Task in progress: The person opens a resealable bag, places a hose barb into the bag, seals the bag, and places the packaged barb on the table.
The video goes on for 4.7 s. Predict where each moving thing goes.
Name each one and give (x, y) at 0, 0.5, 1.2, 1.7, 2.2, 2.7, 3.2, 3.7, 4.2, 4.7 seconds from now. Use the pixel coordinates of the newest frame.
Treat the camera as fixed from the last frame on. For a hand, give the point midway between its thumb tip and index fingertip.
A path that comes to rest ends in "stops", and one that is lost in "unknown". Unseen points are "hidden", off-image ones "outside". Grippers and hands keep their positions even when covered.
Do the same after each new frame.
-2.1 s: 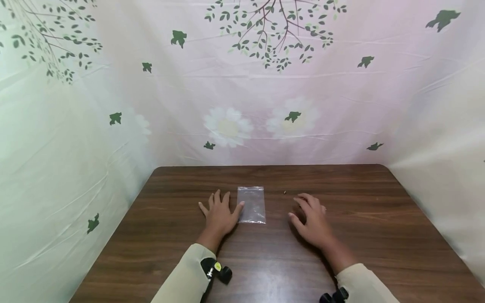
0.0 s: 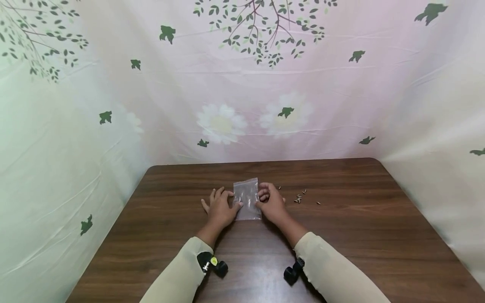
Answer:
left hand: (241, 201) (242, 202) (242, 190) (239, 185) (241, 190) (245, 192) (249, 197) stops
right hand: (261, 195) (259, 198) (264, 198) (258, 203) (255, 206) (253, 205) (246, 209) (247, 208) (249, 206) (254, 207)

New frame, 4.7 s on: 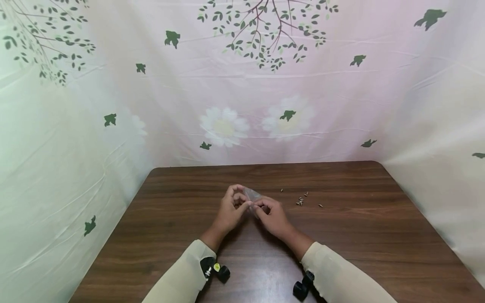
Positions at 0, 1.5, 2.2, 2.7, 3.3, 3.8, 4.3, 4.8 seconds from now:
clear resealable plastic bag: (252, 199) (255, 190) (250, 202) (254, 204) (262, 204) (260, 201) (258, 202) (255, 202)
left hand: (251, 197) (251, 197) (256, 198) (259, 203) (274, 199) (273, 201) (269, 203) (268, 202)
right hand: (256, 209) (260, 200) (253, 202) (260, 195) (268, 192) (271, 195) (283, 189) (299, 186)

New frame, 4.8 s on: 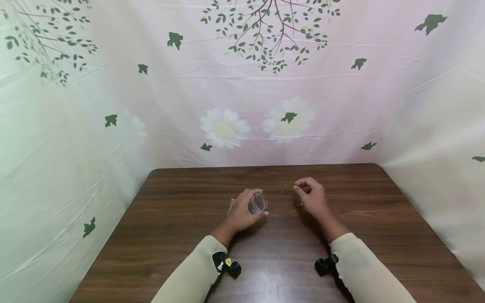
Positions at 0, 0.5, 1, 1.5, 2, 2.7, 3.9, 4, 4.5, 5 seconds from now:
small metal hose barb: (299, 205) (299, 205) (296, 204) (289, 204) (288, 197) (269, 201) hidden hidden hidden hidden
small metal hose barb: (302, 206) (302, 206) (302, 206) (302, 206) (302, 206) (302, 206) (302, 206) (302, 206) (302, 206) (290, 205)
right hand: (300, 187) (301, 200) (300, 207) (293, 208) (292, 199) (273, 202) (293, 201) (295, 201) (296, 207) (294, 208)

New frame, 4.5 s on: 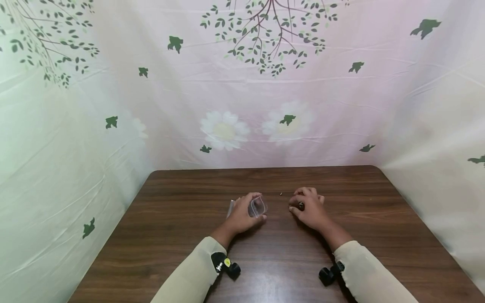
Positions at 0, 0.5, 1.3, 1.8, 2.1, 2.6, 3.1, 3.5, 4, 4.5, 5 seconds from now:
small metal hose barb: (300, 206) (288, 206) (273, 203) (262, 205) hidden hidden hidden hidden hidden hidden hidden
right hand: (294, 208) (293, 210) (277, 206) (266, 207) (268, 207) (282, 206) (298, 205) (305, 206) (306, 210) stops

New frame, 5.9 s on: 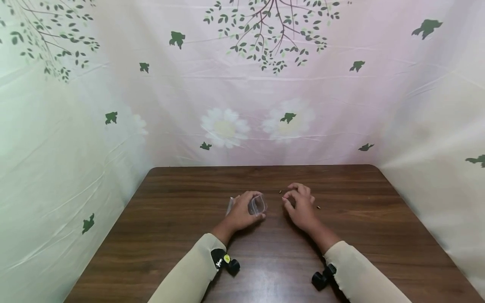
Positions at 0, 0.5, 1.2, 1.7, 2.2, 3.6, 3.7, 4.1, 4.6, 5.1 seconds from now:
small metal hose barb: (283, 199) (268, 200) hidden hidden hidden hidden hidden hidden hidden hidden
small metal hose barb: (318, 207) (318, 207) (318, 207) (318, 207) hidden (315, 204) (315, 203) (308, 200) (286, 200) (267, 201)
right hand: (288, 202) (273, 203) (272, 203) (289, 202) (308, 202) (323, 207) (322, 206) (316, 203) (291, 203) (270, 204)

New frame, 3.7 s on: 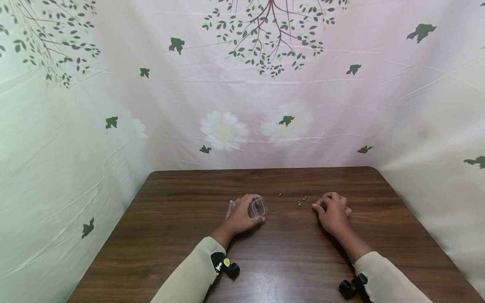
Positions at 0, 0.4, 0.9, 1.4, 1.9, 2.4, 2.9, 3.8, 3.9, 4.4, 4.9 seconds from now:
small metal hose barb: (314, 205) (307, 203) (285, 202) (266, 203) (262, 205) hidden hidden hidden hidden hidden hidden
right hand: (321, 208) (315, 205) (290, 205) (269, 207) (267, 207) (275, 205) (292, 204) (304, 208) (304, 208) (305, 208) (299, 205)

